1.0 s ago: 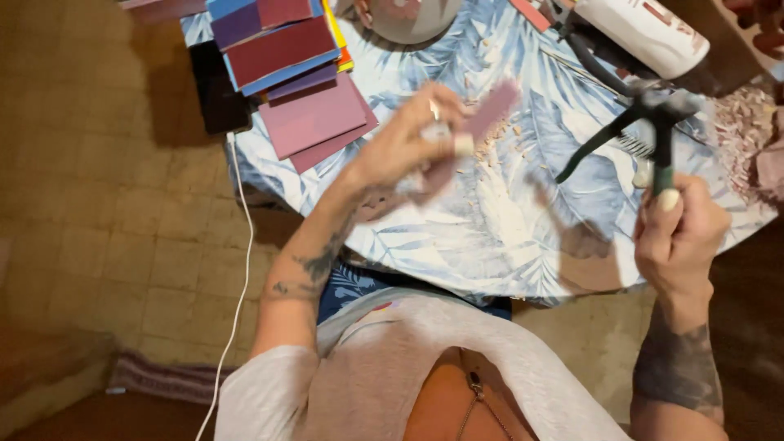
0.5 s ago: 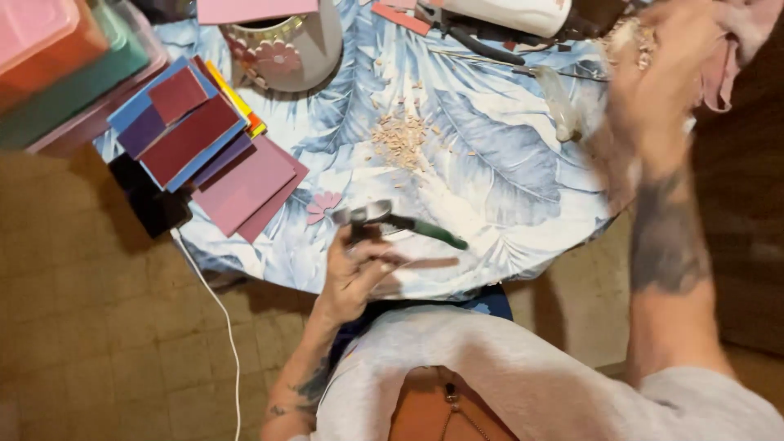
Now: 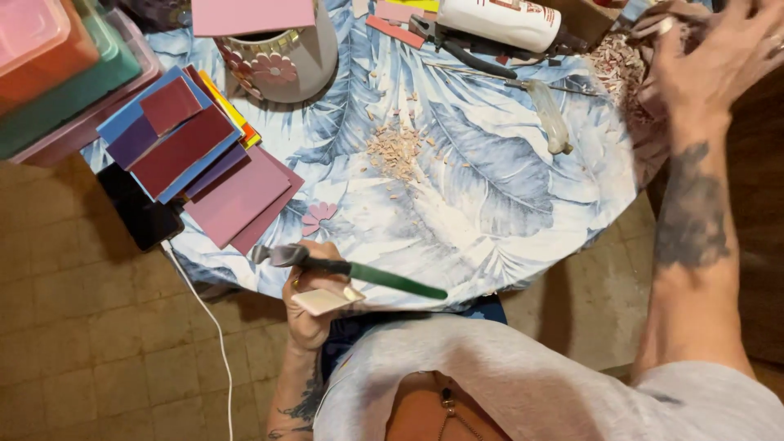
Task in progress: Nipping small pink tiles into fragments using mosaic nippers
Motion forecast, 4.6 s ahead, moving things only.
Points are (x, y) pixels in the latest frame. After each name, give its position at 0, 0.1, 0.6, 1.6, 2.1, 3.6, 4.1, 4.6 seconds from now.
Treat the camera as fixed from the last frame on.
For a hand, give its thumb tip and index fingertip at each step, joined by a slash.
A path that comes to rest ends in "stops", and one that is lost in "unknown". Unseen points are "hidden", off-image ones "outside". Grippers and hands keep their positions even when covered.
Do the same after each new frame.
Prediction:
green-handled mosaic nippers: (343, 268) (333, 273) (316, 281) (327, 261) (255, 306) (235, 316) (223, 327) (225, 326)
pink tile strip: (328, 300) (316, 299) (296, 304) (303, 286) (240, 321) (229, 323) (214, 332) (220, 333)
pink cleaning rag: (675, 71) (688, 57) (688, 57) (694, 51) hidden (530, 103) (344, 110) (405, 131)
glass cutter with translucent handle: (549, 116) (549, 115) (415, 37) (380, 33) stops
left hand: (325, 293)/(349, 295) (298, 305)/(330, 281) (279, 297)/(314, 277) (308, 288)/(321, 262) (228, 316)/(260, 294) (251, 303)/(253, 300) (230, 327)/(240, 322) (240, 328)/(247, 318)

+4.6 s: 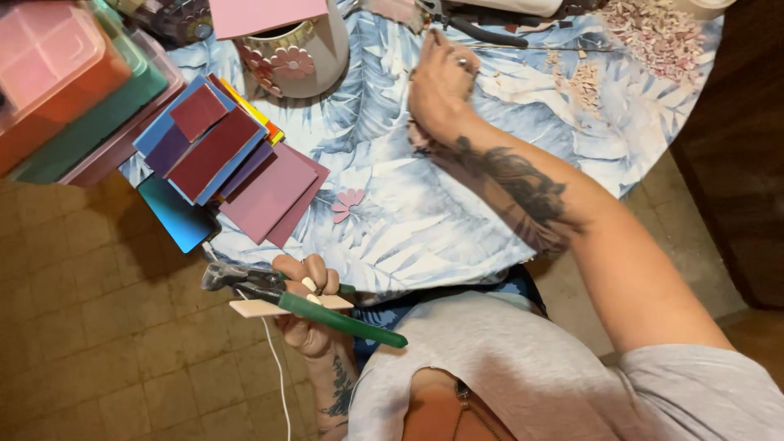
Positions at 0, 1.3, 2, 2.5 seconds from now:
green-handled mosaic nippers: (288, 300) (316, 285) (340, 270) (320, 260)
pink tile strip: (284, 306) (309, 292) (331, 276) (306, 267)
pink cleaning rag: (426, 110) (499, 107) (549, 88) (549, 88)
thin metal rod: (551, 49) (551, 49) (636, 30) outside
small pile of tile chips: (583, 86) (589, 78) (599, 84) hidden
left hand: (303, 299)/(306, 293) (320, 284)/(332, 295) (354, 272)/(350, 268) (328, 263)/(324, 253)
right hand: (420, 76)/(436, 33) (477, 84)/(484, 37) (628, 57)/(634, 26) outside

